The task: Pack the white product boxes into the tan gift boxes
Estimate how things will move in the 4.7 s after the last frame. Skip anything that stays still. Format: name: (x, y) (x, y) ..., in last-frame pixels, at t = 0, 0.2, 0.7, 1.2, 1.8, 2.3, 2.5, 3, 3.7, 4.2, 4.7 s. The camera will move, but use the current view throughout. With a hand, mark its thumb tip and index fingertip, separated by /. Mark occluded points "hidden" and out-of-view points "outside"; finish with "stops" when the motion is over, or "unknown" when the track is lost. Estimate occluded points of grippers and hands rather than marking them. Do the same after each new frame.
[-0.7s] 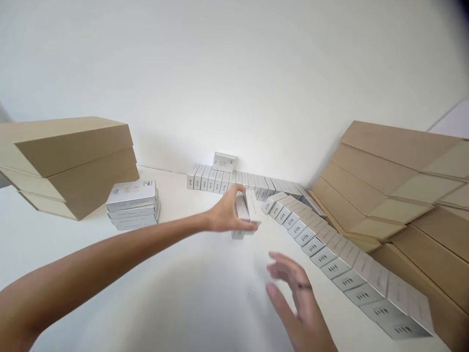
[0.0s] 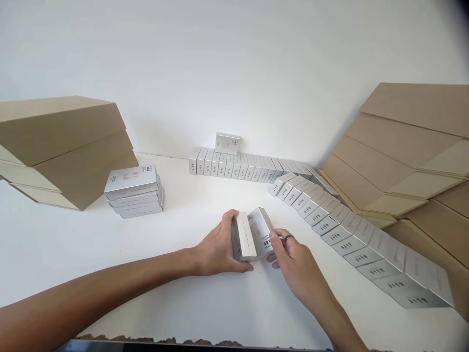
white product box: (243, 237) (247, 235) (245, 239) (249, 244) (246, 239) (248, 246) (252, 252) (260, 253) (272, 253) (288, 255) (280, 253)
white product box: (262, 231) (264, 232) (272, 238) (276, 244) (268, 237) (260, 240) (262, 243) (270, 243) (281, 244) (290, 241) (282, 238)
white product box: (228, 144) (228, 144) (228, 144) (228, 144) (228, 144) (228, 144) (228, 144) (230, 142) (241, 158) (262, 258) (272, 264)
left hand: (253, 272)/(241, 217) (256, 269)/(244, 213) (253, 277)/(243, 210) (256, 285)/(246, 218) (263, 277)/(239, 225) (263, 284)/(236, 225) (258, 301)/(243, 227) (229, 148)/(221, 132) (230, 159)/(232, 150) (244, 259)/(248, 245) (263, 281)/(268, 223)
right hand: (271, 230)/(268, 239) (272, 232)/(269, 243) (283, 234)/(281, 236) (275, 221)/(295, 243) (271, 223)/(280, 241) (248, 264)/(266, 235) (254, 263)/(267, 237) unknown

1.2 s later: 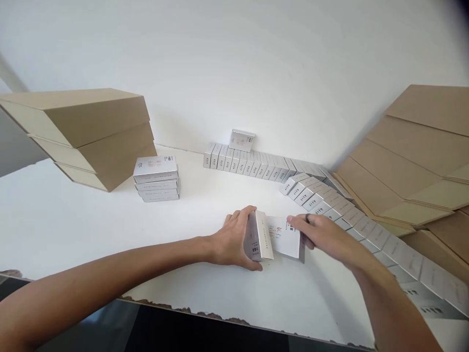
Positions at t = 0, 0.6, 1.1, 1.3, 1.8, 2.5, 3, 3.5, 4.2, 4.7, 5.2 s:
white product box: (259, 236) (257, 231) (258, 237) (261, 243) (269, 244) (281, 247) (297, 250) (289, 245) (281, 242) (278, 263) (308, 270)
white product box: (286, 238) (278, 230) (270, 233) (272, 236) (280, 237) (291, 238) (299, 237) (292, 232) (281, 230) (294, 272) (323, 270)
white product box: (243, 140) (243, 140) (243, 140) (243, 140) (245, 139) (256, 154) (272, 248) (282, 255) (280, 259) (263, 254) (290, 268)
left hand: (264, 273)/(257, 211) (272, 266)/(250, 218) (271, 273)/(247, 217) (265, 287)/(254, 219) (243, 144)/(237, 129) (245, 155)/(248, 146) (255, 247)/(260, 235) (272, 269)/(280, 217) (269, 278)/(269, 214) (267, 309)/(262, 259) (282, 326)/(276, 272)
right hand: (286, 216)/(305, 238) (283, 217)/(290, 235) (258, 252)/(276, 230) (264, 253)/(277, 232) unknown

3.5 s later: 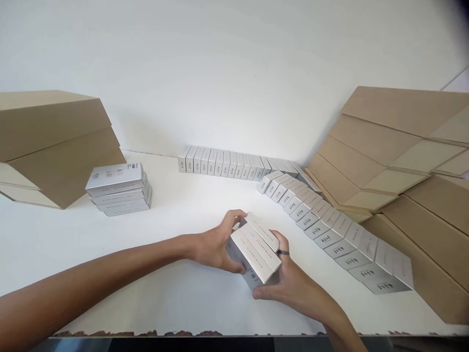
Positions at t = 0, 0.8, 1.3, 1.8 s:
white product box: (261, 245) (254, 242) (252, 264) (280, 268)
white product box: (264, 232) (254, 230) (267, 272) (293, 265)
white product box: (254, 256) (253, 261) (237, 257) (263, 268)
left hand: (243, 273)/(251, 217) (243, 281)/(242, 215) (243, 314)/(236, 262) (255, 330)/(248, 275)
right hand: (253, 290)/(269, 230) (250, 267)/(268, 225) unknown

